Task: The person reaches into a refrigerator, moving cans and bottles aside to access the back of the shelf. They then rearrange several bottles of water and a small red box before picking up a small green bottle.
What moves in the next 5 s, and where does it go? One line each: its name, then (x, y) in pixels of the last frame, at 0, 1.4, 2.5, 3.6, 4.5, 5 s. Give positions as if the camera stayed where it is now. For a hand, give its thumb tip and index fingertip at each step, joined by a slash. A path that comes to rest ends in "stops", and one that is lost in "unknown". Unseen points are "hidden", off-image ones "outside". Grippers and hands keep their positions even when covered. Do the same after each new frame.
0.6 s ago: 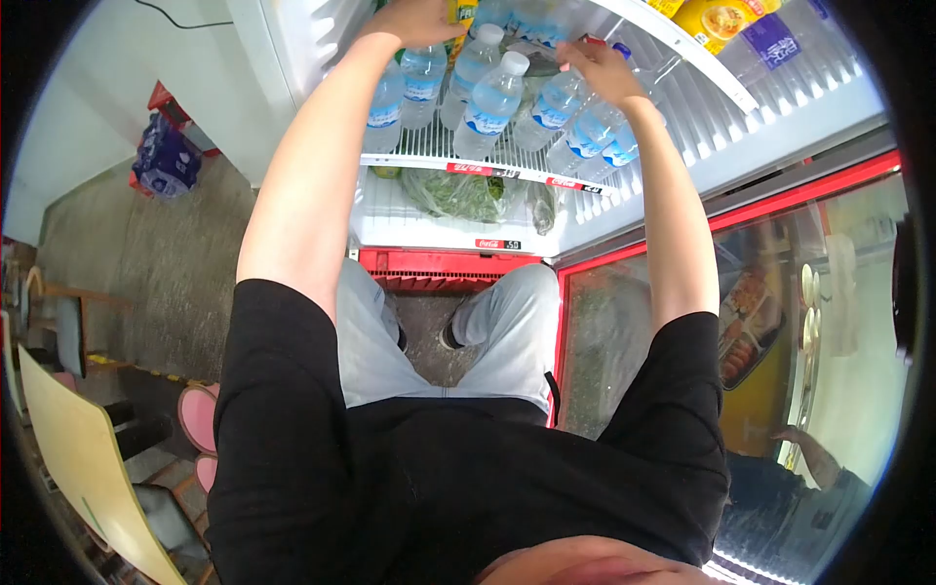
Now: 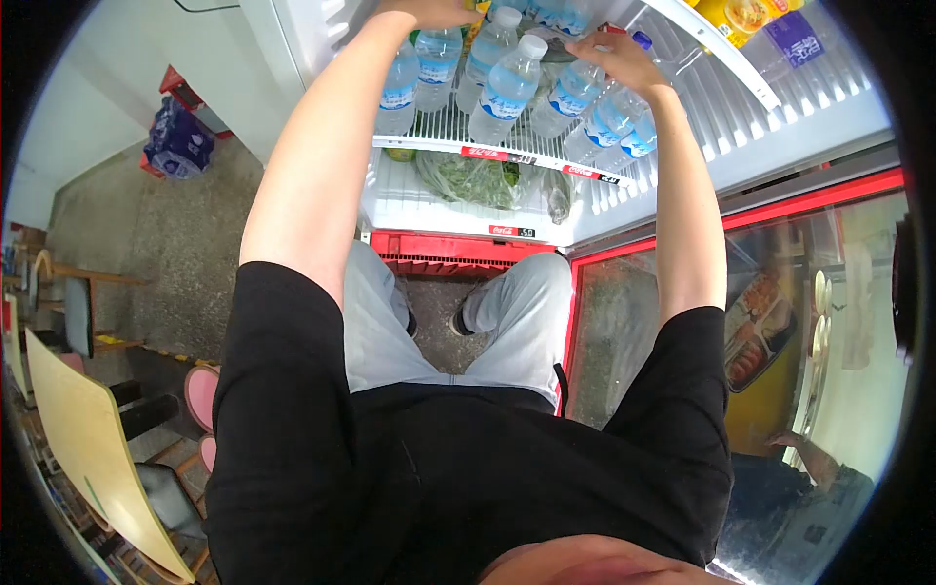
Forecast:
left hand: (485, 17)/(461, 17) (481, 23)/(455, 21) (489, 18)/(466, 20) (480, 21)/(453, 11) (480, 4)/outside outside
right hand: (569, 48)/(581, 51) (617, 27)/(619, 38) (610, 35)/(616, 38) (617, 44)/(615, 38) (600, 21)/(600, 13) outside

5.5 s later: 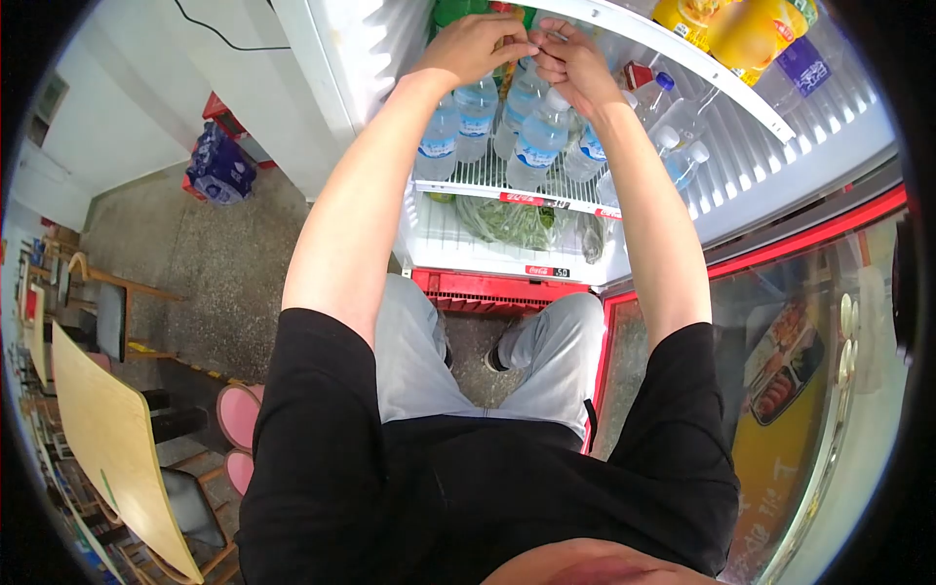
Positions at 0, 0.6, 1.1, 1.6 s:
left hand: (535, 52)/(517, 43) (516, 48)/(512, 40) (514, 35)/(513, 37) (517, 31)/(520, 34)
right hand: (540, 38)/(537, 24) (527, 28)/(525, 22) stops

